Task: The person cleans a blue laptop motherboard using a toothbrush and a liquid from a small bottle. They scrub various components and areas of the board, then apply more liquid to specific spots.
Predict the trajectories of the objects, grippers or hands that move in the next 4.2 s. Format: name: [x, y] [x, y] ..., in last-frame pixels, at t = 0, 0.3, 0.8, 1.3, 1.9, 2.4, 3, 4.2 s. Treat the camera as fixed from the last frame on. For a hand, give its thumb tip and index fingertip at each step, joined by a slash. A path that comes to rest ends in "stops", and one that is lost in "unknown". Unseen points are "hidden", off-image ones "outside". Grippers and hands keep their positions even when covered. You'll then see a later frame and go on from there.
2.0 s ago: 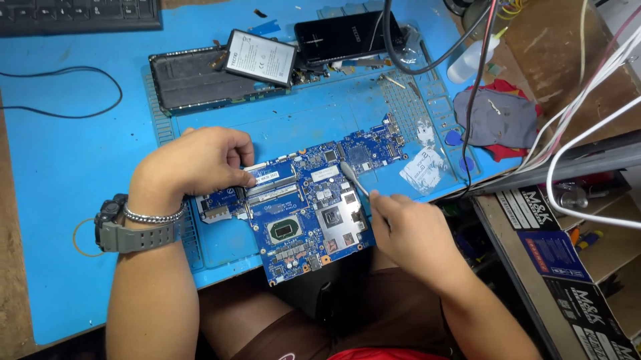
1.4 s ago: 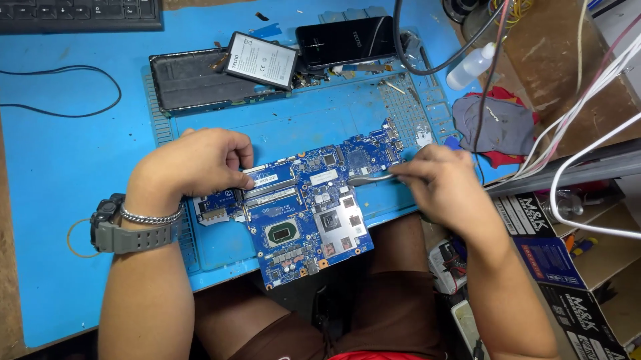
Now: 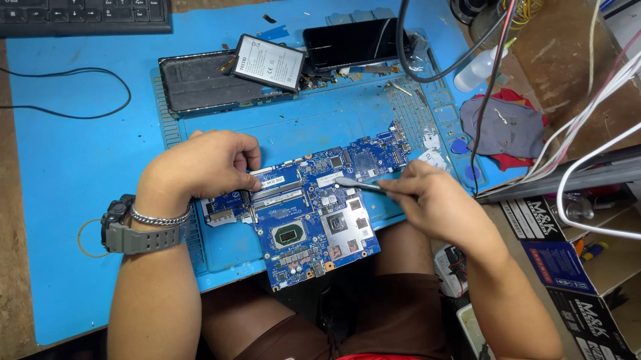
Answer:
gray and white toothbrush: [372, 187] [372, 195] [361, 210] [379, 224] [333, 224] [327, 255] [424, 124] [407, 138]
small translucent squeeze bottle with yellow nozzle: [477, 69] [477, 69] [477, 69] [477, 69] [477, 69] [477, 69] [477, 69] [387, 180]
right hand: [397, 191]/[385, 183] [392, 209]/[382, 198] [383, 230]/[376, 210] [404, 248]/[394, 226] [362, 242]/[355, 218] [369, 275]/[350, 249] [434, 148]/[439, 128] [412, 177]/[391, 161]

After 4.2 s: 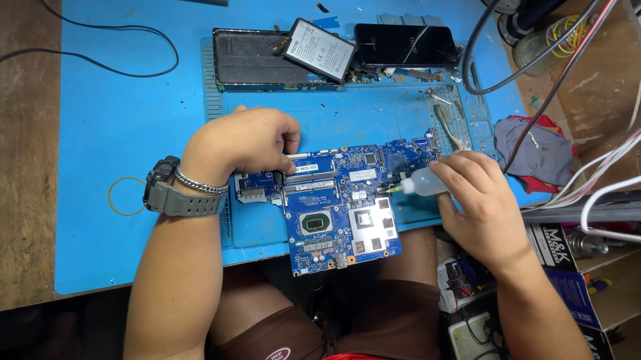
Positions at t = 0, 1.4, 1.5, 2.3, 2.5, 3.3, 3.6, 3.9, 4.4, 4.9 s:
gray and white toothbrush: [453, 137] [453, 137] [453, 137] [453, 137] [453, 137] [453, 137] [470, 144] [474, 153] [390, 193] [392, 198]
small translucent squeeze bottle with yellow nozzle: [431, 181] [410, 181] [407, 185] [438, 188] [445, 180] [532, 96] stops
right hand: [447, 184]/[431, 165] [425, 181]/[406, 166] [424, 182]/[403, 170] [457, 188]/[432, 173] [457, 182]/[444, 163] [507, 100]/[541, 93] [464, 163]/[471, 152] [479, 176]/[475, 161] [410, 217]/[394, 211] [408, 220]/[395, 203]

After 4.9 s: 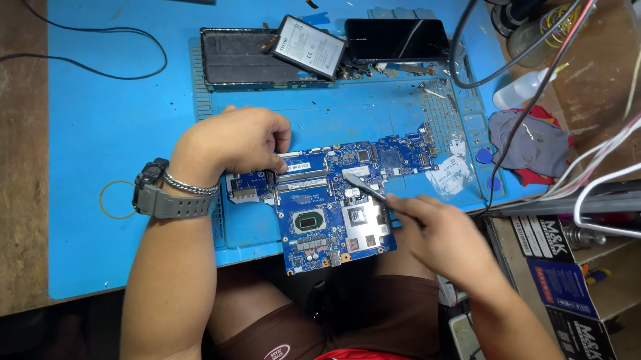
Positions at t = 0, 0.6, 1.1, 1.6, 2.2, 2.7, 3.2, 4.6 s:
gray and white toothbrush: [375, 194] [370, 212] [362, 203] [370, 212] [386, 200] [396, 193] [401, 200] [409, 156]
right hand: [400, 215]/[388, 198] [393, 235]/[381, 215] [385, 239]/[372, 209] [399, 234]/[386, 212] [415, 196]/[394, 197] [425, 191]/[404, 187] [429, 205]/[411, 200] [410, 170]/[412, 156]

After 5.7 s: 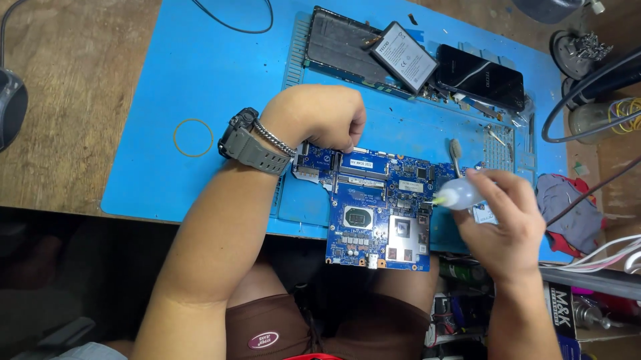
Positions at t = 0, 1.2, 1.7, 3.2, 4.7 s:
small translucent squeeze bottle with yellow nozzle: [460, 194] [437, 273] [420, 271] [431, 254] [461, 274]
right hand: [457, 197]/[471, 174] [445, 289]/[435, 254] [430, 287]/[420, 253] [439, 262]/[429, 236] [466, 285]/[453, 256]

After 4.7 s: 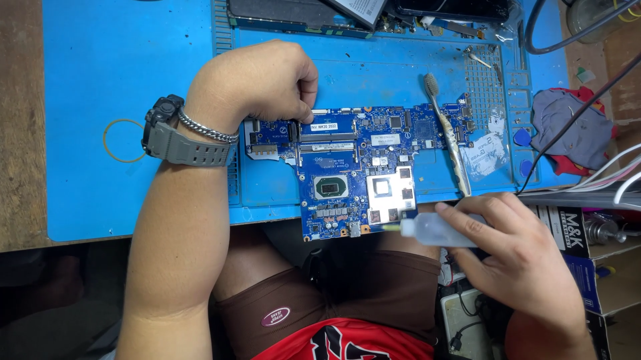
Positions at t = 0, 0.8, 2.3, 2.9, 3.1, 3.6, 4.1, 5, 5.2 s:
gray and white toothbrush: [450, 135] [450, 135] [450, 135] [451, 126] [442, 167] [383, 209] [365, 207] [352, 217] [398, 211]
small translucent squeeze bottle with yellow nozzle: [442, 229] [417, 223] [581, 59] stops
left hand: [310, 117]/[304, 114] [311, 117]/[304, 114] [305, 117]/[305, 114] [302, 118]/[302, 115] [308, 123]/[295, 119] [307, 142]/[296, 118] stops
right hand: [456, 235]/[437, 207] [428, 226]/[415, 202] [552, 67]/[604, 58] [455, 152]/[460, 134] [455, 192]/[459, 179] [445, 227]/[401, 206] [412, 216]/[378, 207] [395, 226]/[364, 215] [451, 216]/[416, 211]

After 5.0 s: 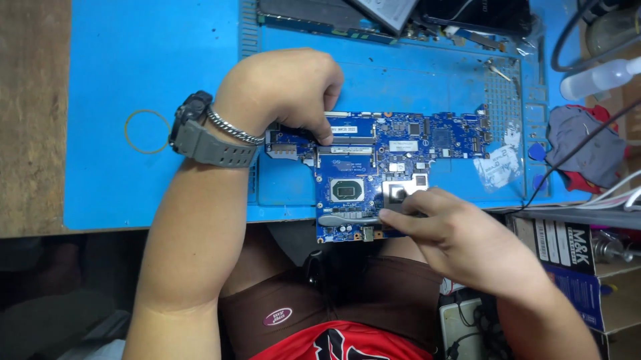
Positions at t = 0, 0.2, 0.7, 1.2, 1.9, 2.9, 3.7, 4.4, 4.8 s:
gray and white toothbrush: [368, 220] [413, 216] [380, 215] [459, 181] [425, 177] [427, 173] [415, 181] [423, 182] [422, 183]
right hand: [409, 232]/[379, 218] [466, 224]/[430, 217] [416, 233]/[391, 215] [500, 194]/[476, 178] [457, 179]/[432, 172] [459, 177]/[436, 168] [454, 191]/[424, 179] [453, 197]/[426, 185] [458, 194]/[434, 180]

